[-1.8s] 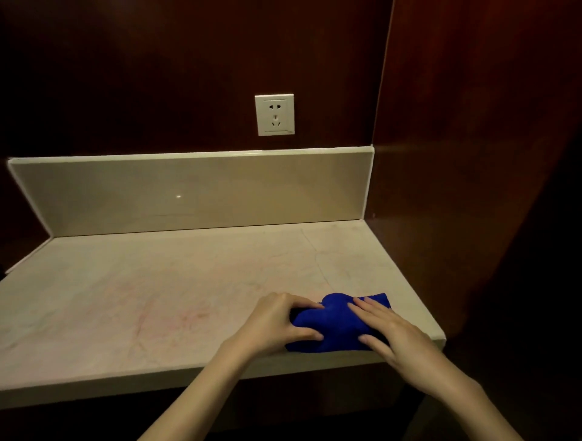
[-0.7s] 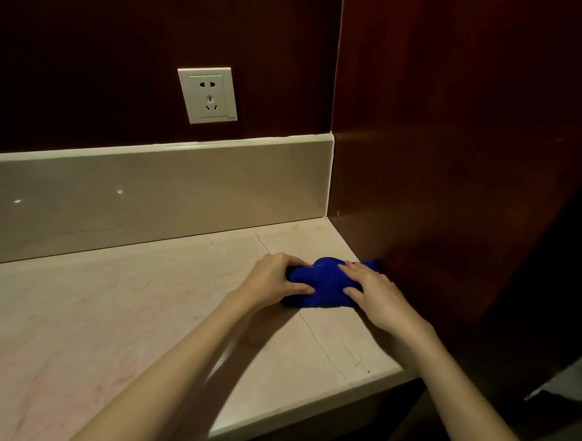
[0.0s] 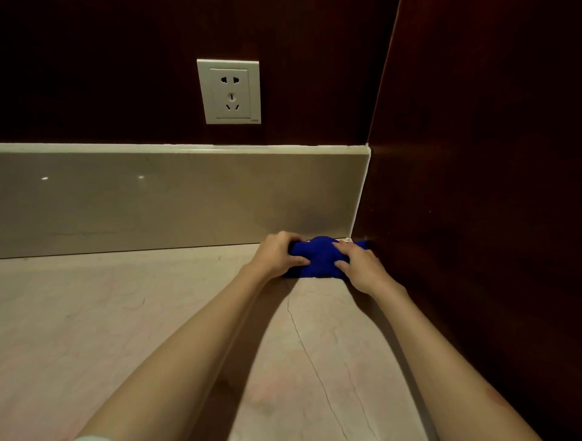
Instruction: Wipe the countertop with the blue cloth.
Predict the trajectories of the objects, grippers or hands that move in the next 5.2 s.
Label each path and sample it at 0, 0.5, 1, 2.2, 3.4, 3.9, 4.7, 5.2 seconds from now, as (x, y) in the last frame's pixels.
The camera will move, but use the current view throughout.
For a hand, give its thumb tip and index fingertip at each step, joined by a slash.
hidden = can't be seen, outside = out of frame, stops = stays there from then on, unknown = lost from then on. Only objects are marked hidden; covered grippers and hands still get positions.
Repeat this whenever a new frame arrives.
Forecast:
blue cloth: (322, 257) (319, 246) (304, 248) (149, 257) outside outside outside outside
left hand: (308, 261)/(305, 247) (307, 246)/(302, 234) (289, 250)/(287, 235) (128, 261)/(138, 244) outside outside outside outside
right hand: (335, 260)/(334, 238) (332, 248)/(330, 227) (317, 249)/(314, 228) (161, 257)/(165, 233) outside outside outside outside

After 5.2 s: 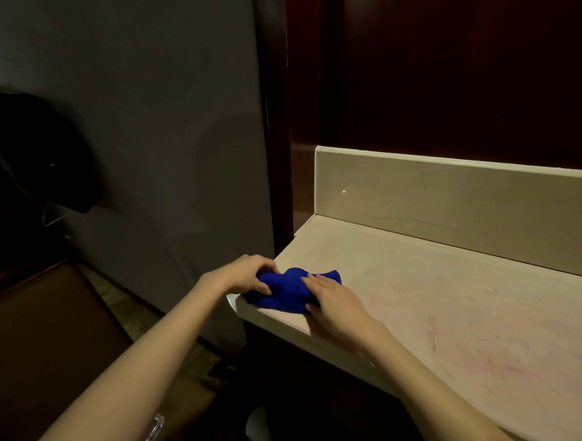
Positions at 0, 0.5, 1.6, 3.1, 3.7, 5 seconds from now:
blue cloth: (289, 290) (295, 310) (350, 234) (365, 314) (379, 336) (426, 243)
left hand: (270, 290)/(282, 280) (276, 300)/(291, 292) (336, 231)/(343, 223) (344, 311)/(354, 297) (358, 326)/(370, 312) (409, 240)/(413, 231)
right hand: (305, 299)/(299, 269) (305, 323)/(307, 287) (359, 238)/(360, 220) (384, 330)/(380, 295) (401, 352)/(397, 311) (442, 248)/(438, 231)

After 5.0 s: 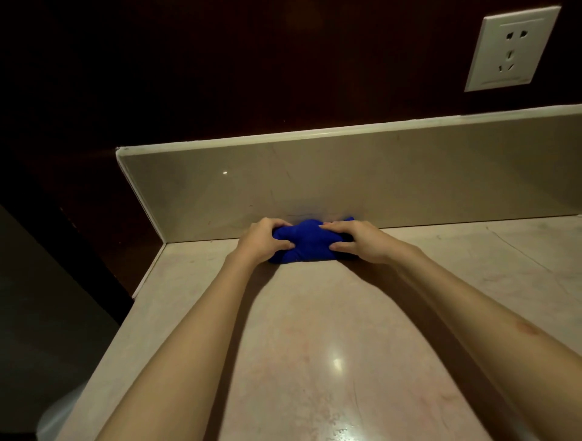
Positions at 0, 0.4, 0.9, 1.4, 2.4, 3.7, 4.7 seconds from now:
blue cloth: (312, 241) (326, 259) (393, 347) outside (435, 270) (440, 240) outside
left hand: (293, 244)/(294, 230) (306, 264)/(309, 250) (365, 360)/(366, 332) outside/(447, 427) (414, 276)/(405, 255) (426, 251)/(415, 235) outside
right hand: (330, 244)/(320, 223) (347, 264)/(335, 238) (430, 365)/(405, 318) outside/(512, 435) (463, 273)/(440, 246) (465, 245)/(445, 221) outside

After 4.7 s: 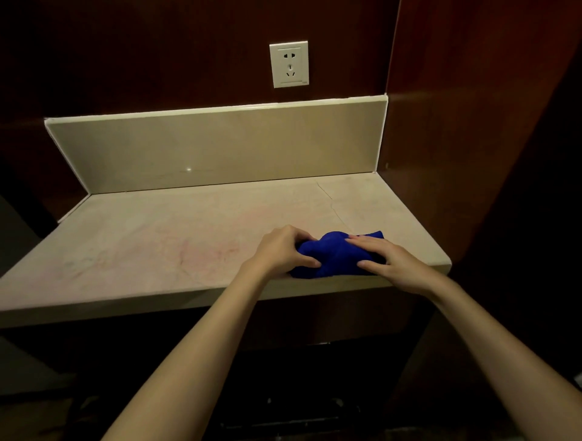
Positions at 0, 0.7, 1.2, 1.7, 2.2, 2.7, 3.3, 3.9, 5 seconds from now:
blue cloth: (336, 255) (346, 233) (350, 206) (344, 193) (343, 210) (255, 259) (19, 404) outside outside
left hand: (322, 262)/(319, 246) (336, 226)/(335, 217) (341, 192)/(339, 184) (336, 177)/(334, 169) (325, 196)/(324, 187) (204, 252)/(212, 235) outside outside outside
right hand: (359, 262)/(346, 236) (369, 225)/(360, 206) (367, 191)/(363, 178) (359, 177)/(356, 165) (354, 196)/(348, 180) (250, 250)/(238, 232) outside outside outside

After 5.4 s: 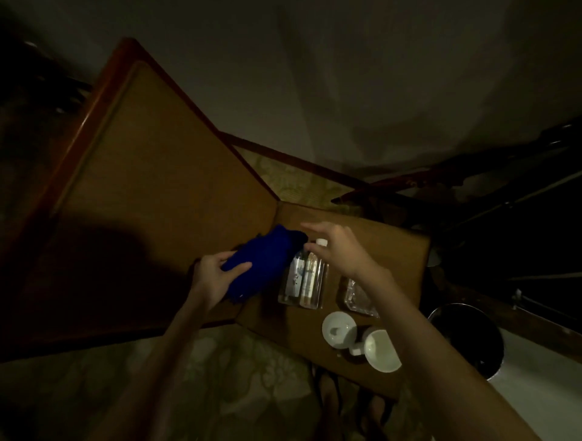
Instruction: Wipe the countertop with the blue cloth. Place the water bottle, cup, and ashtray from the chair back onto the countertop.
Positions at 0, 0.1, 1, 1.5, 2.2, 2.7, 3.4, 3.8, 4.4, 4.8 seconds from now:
blue cloth: (262, 262) (249, 259) (270, 274) stops
clear water bottle with white cap: (294, 275) (294, 275) (294, 275) (300, 278) (302, 280) (356, 234) hidden hidden hidden hidden
clear water bottle with white cap: (314, 277) (314, 277) (314, 277) (323, 279) (335, 282) (414, 257) hidden hidden hidden hidden
left hand: (248, 264)/(240, 252) (241, 261)/(231, 254) (304, 271)/(283, 254) (307, 275)/(292, 260) (312, 282)/(300, 272) (381, 251)/(359, 218) unknown
right hand: (309, 246)/(302, 225) (321, 257)/(314, 238) (323, 273)/(328, 274) (305, 283)/(319, 280) (326, 290)/(331, 284) (422, 294)/(427, 261) unknown

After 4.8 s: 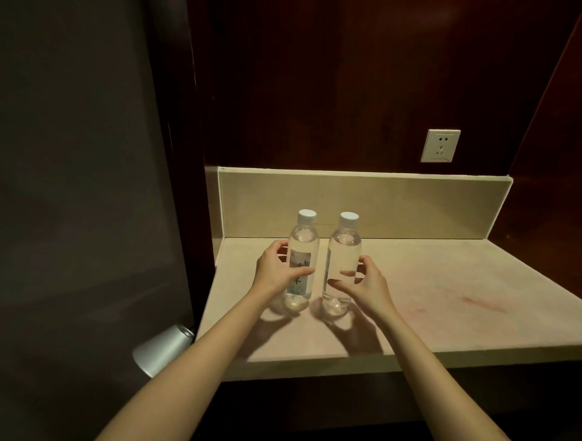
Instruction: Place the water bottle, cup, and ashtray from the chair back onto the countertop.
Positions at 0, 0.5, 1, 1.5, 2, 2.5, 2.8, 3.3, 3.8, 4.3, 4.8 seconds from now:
left hand: (312, 270)/(294, 247) (310, 276)/(291, 254) (296, 286)/(278, 260) (175, 339)/(173, 318) outside outside outside outside outside outside outside
right hand: (328, 284)/(347, 261) (324, 290)/(344, 268) (328, 293)/(353, 267) (211, 334)/(237, 303) outside outside outside outside outside outside outside/(53, 413)

